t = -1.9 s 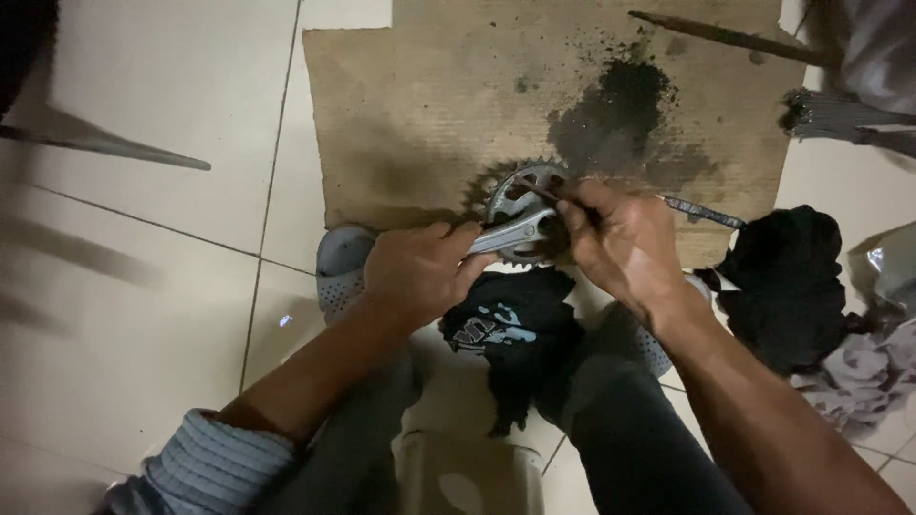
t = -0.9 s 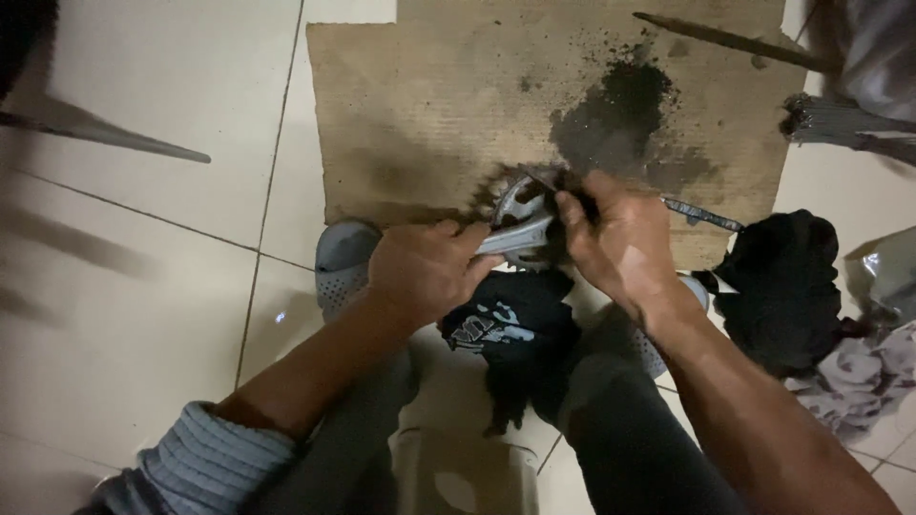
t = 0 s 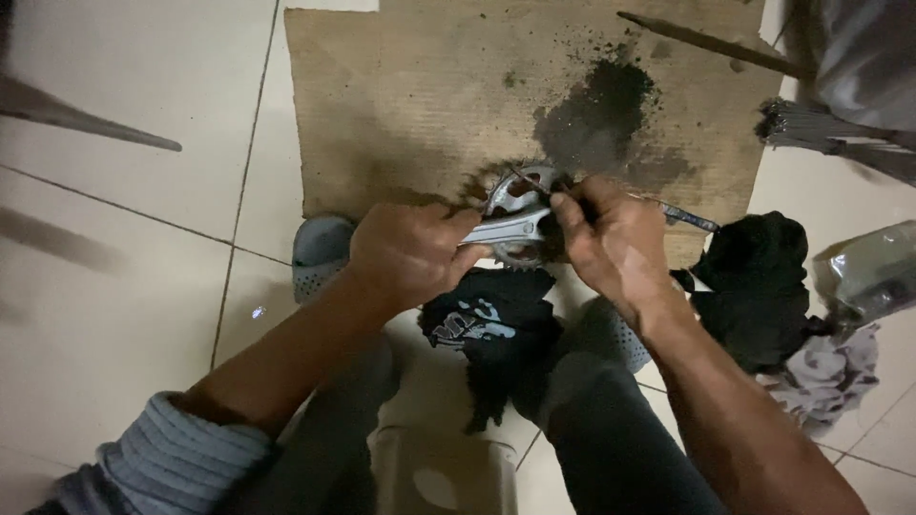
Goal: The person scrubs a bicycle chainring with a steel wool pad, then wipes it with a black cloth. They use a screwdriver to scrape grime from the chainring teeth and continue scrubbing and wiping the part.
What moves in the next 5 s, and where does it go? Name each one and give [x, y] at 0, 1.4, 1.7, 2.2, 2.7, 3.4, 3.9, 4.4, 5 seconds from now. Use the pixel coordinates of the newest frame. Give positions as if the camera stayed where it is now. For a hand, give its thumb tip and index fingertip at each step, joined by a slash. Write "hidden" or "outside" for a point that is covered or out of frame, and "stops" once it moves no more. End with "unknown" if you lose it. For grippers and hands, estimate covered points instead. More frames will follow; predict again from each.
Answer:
silver bicycle chainring with crank arm: [515, 219] [524, 232] [523, 232] [528, 197] [482, 118] [485, 119] [492, 116] [505, 133] [527, 151]
screwdriver with reddish-brown handle: [554, 196] [596, 198] [592, 208] [656, 162] [557, 216] [585, 201] [582, 209] [558, 216] [536, 214]
left hand: [482, 249]/[471, 224] [487, 252]/[484, 228] [487, 251]/[482, 225] [485, 225]/[479, 205] [444, 158]/[471, 214] [447, 168]/[473, 225] [449, 163]/[473, 219] [464, 174]/[477, 224] [475, 193]/[481, 230]
right hand: [556, 200]/[562, 206] [579, 193]/[576, 203] [573, 195]/[577, 209] [661, 163]/[650, 163] [562, 212]/[559, 199] [586, 202]/[581, 197] [576, 205]/[574, 205] [558, 218]/[556, 221] [536, 219]/[530, 219]

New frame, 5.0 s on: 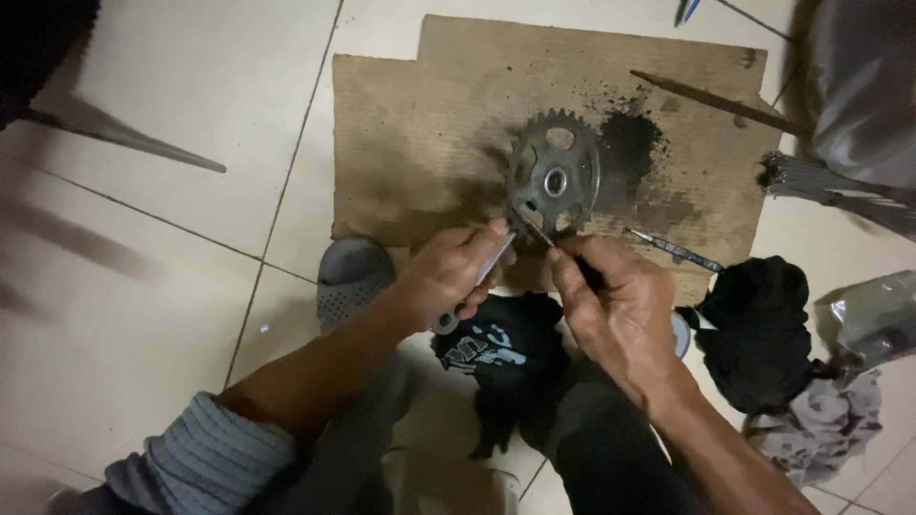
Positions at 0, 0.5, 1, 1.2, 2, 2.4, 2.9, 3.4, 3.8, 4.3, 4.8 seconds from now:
silver bicycle chainring with crank arm: [545, 189] [550, 193] [537, 196] [544, 202] [535, 201] [539, 215] [545, 210] [550, 204] [546, 189] stops
screwdriver with reddish-brown handle: [555, 248] [553, 236] [563, 193] [588, 194] [557, 221] [559, 203] [559, 206] [558, 231] stops
left hand: [495, 225]/[498, 259] [500, 227]/[498, 283] [498, 236]/[494, 290] [498, 234]/[495, 285] [489, 226]/[489, 270] [499, 231]/[490, 282] [501, 224]/[492, 282] [497, 220]/[496, 273] [494, 212]/[498, 250] stops
right hand: [556, 252]/[550, 252] [551, 241]/[546, 251] [570, 207]/[559, 221] [587, 198]/[577, 210] [573, 231]/[564, 226] [577, 215]/[566, 208] [572, 220]/[563, 215] [574, 234]/[566, 236] [575, 231]/[566, 224] [582, 232]/[566, 223] [574, 229]/[560, 222]

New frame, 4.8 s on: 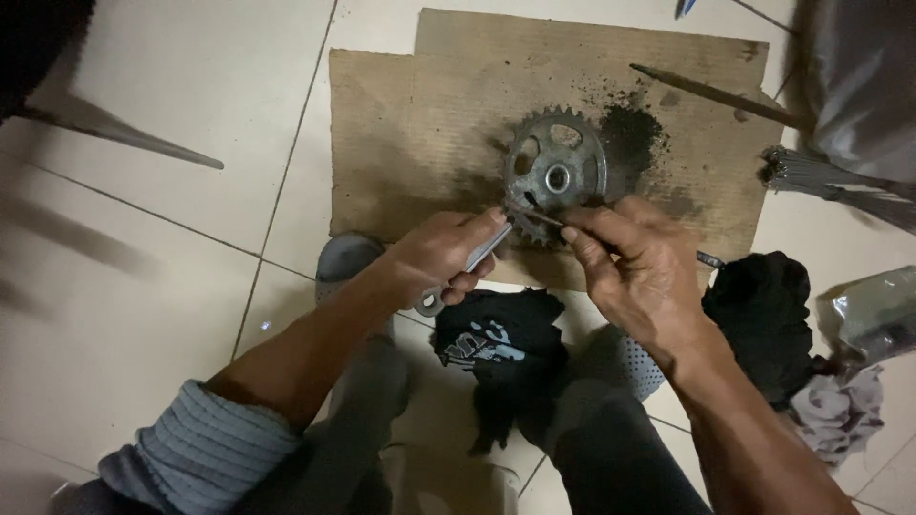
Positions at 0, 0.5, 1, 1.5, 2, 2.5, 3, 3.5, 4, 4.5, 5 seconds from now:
silver bicycle chainring with crank arm: [545, 187] [548, 187] [542, 182] [536, 159] [530, 168] [481, 147] [485, 159] [488, 170] [433, 129] [482, 158] [500, 163]
screwdriver with reddish-brown handle: [563, 226] [563, 225] [591, 224] [583, 254] [636, 222] [593, 284] [616, 257] stops
black cloth with light blue print: [498, 343] [498, 343] [498, 343] [498, 343] [498, 343] [498, 343] [498, 343] [507, 340] [499, 336] [502, 328] [533, 347]
left hand: [497, 212]/[501, 247] [483, 215]/[491, 253] [491, 212]/[499, 249] [493, 196]/[501, 245] [476, 211]/[478, 263] [449, 185]/[459, 245] [448, 196]/[468, 234] [459, 210]/[458, 260] [416, 180]/[411, 203] [451, 212]/[455, 265] [456, 213]/[467, 257]
right hand: [573, 225]/[558, 218] [569, 225]/[557, 219] [597, 231]/[590, 223] [589, 257]/[587, 253] [640, 235]/[644, 233] [582, 326]/[596, 303] [498, 402]/[499, 334] [519, 356]/[538, 344] [509, 372]/[495, 341] [516, 372]/[500, 322] [562, 325]/[558, 314]

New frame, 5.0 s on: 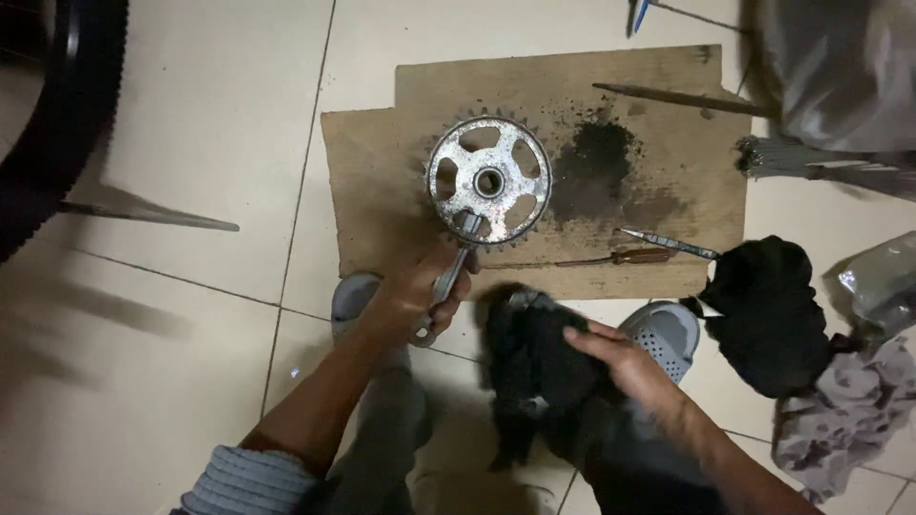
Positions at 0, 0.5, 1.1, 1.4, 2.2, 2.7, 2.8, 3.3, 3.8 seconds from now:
silver bicycle chainring with crank arm: [484, 192] [487, 205] [507, 290] [547, 318] hidden hidden hidden hidden hidden
black cloth with light blue print: [544, 358] [590, 324] [705, 378] [679, 458] [686, 512] hidden hidden hidden hidden
left hand: [450, 242]/[466, 280] [450, 243]/[457, 316] [464, 347]/[479, 390] [517, 424]/[507, 434] outside unknown
right hand: [569, 333]/[567, 323] [655, 307]/[624, 305] [819, 419]/[716, 346] [708, 496]/[651, 459] [779, 453]/[771, 368] unknown

